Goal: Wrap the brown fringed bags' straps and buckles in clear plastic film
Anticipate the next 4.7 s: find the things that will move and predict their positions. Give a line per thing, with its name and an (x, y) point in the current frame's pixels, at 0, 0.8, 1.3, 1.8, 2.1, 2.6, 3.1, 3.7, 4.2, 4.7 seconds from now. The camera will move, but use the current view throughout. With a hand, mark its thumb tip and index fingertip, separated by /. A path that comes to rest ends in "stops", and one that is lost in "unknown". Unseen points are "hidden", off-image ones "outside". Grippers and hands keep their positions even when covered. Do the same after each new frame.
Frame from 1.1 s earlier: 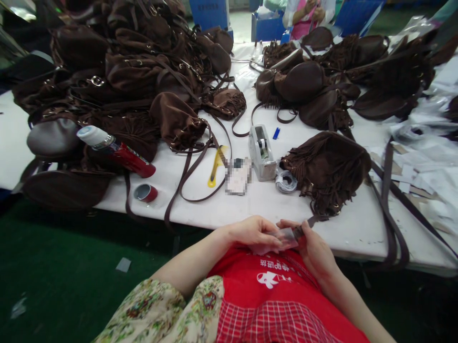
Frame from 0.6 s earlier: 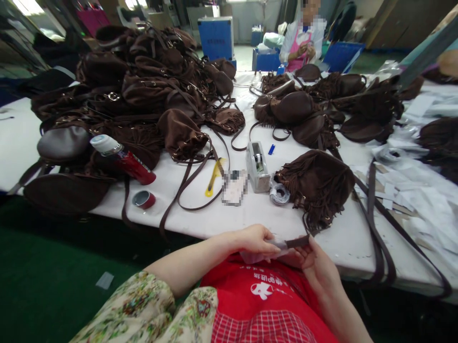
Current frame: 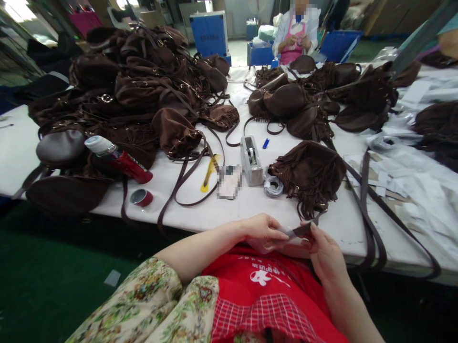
clear plastic film sleeve: (285, 235) (307, 220) (287, 233) (292, 228) (298, 224) (291, 232) (287, 233) stops
left hand: (289, 241)/(285, 243) (315, 219)/(302, 222) (326, 214)/(310, 213) (279, 244)/(274, 236) (287, 234)/(283, 223) (320, 194)/(321, 206) (314, 199)/(316, 205) (318, 188)/(321, 191) (322, 185)/(321, 190) (336, 184)/(332, 189)

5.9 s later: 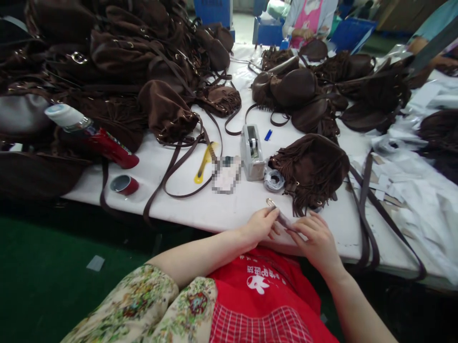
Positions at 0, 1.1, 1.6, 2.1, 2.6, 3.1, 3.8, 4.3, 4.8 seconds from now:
clear plastic film sleeve: (281, 217) (297, 220) (306, 216) (307, 215) (306, 226) (303, 214) stops
left hand: (282, 211)/(283, 222) (302, 207)/(295, 212) (309, 208)/(308, 222) (306, 216)/(307, 221) (309, 229)/(311, 237) (313, 222)/(303, 226) (305, 218)/(299, 222) (307, 219)/(298, 221) (312, 210)/(303, 219)
right hand: (289, 230)/(289, 232) (309, 223)/(304, 220) (315, 222)/(305, 225) (316, 222)/(312, 228) (320, 218)/(309, 216) (314, 213)/(306, 218) (384, 198)/(379, 201) (388, 192)/(379, 193) (415, 217)/(412, 226)

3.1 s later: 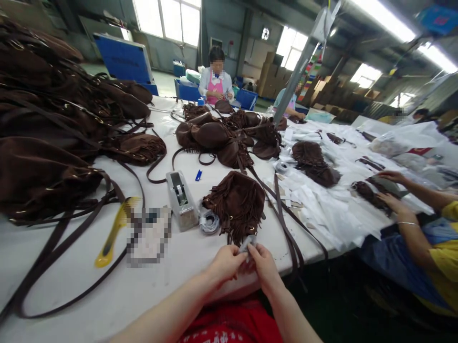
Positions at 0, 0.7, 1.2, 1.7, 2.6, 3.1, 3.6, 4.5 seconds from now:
small cardboard strip: hidden hidden hidden (303, 214) (260, 265) (253, 267) (251, 266) (253, 287)
left hand: (251, 253)/(245, 263) (242, 254)/(240, 260) (243, 255)/(239, 259) (246, 243)/(242, 254) (248, 246)/(247, 256) (251, 249)/(248, 260) (248, 250)/(245, 255) (250, 254)/(246, 254)
right hand: (249, 244)/(246, 251) (290, 208)/(289, 210) (293, 201)/(289, 203) (307, 216)/(309, 223) (266, 264)/(272, 286) (256, 267)/(257, 286) (256, 271)/(250, 273) (246, 270)/(246, 266)

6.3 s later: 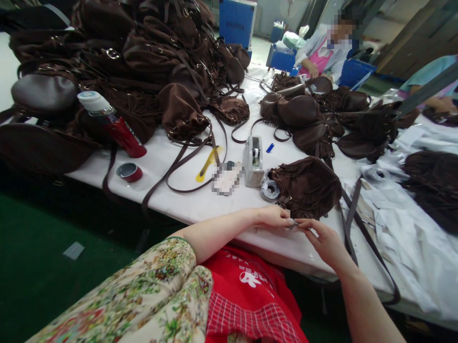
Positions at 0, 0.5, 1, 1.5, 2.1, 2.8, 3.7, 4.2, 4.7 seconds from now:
left hand: (295, 226)/(288, 230) (293, 231)/(296, 214) (295, 234)/(296, 216) (296, 228)/(289, 232) (293, 232)/(288, 234) (296, 222)/(291, 228) unknown
right hand: (303, 230)/(298, 230) (300, 225)/(296, 226) (295, 223)/(296, 225) (293, 219)/(296, 222) (293, 225)/(295, 227) (302, 237)/(291, 222) (256, 164)/(257, 168) (277, 193)/(279, 199) (289, 228)/(287, 234)

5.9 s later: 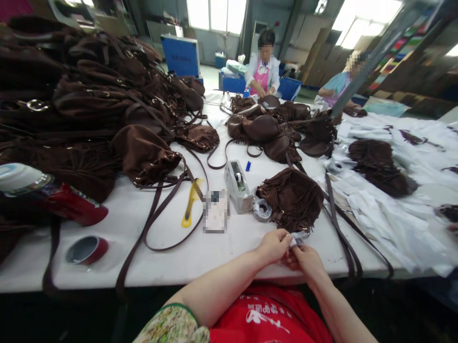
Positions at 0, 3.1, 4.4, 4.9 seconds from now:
brown fringed bag: (291, 198) outside (400, 171) (400, 171)
brown fringed bag: (281, 150) (286, 134) (285, 193) (285, 193)
left hand: (292, 237)/(292, 244) (355, 251)/(401, 277) unknown
right hand: (286, 242)/(289, 253) outside (344, 230)/(338, 224) (381, 222)/(383, 217)

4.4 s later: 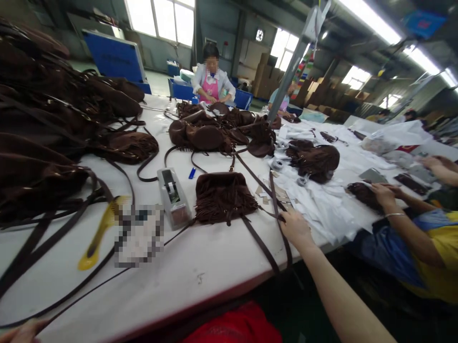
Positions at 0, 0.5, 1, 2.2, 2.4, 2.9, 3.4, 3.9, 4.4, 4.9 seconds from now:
clear plastic film sleeve: hidden (307, 200) (288, 213) (214, 299) (211, 288) (222, 287) (238, 303) (232, 305) (232, 306) (236, 303)
right hand: (281, 223)/(277, 218) (310, 208)/(312, 203) (284, 219)/(283, 221) (216, 288)/(216, 299) (261, 260)/(261, 260) (276, 277)/(281, 269) (254, 298)/(252, 281) (251, 275)/(244, 279) (255, 272)/(246, 272) (256, 265)/(249, 263)

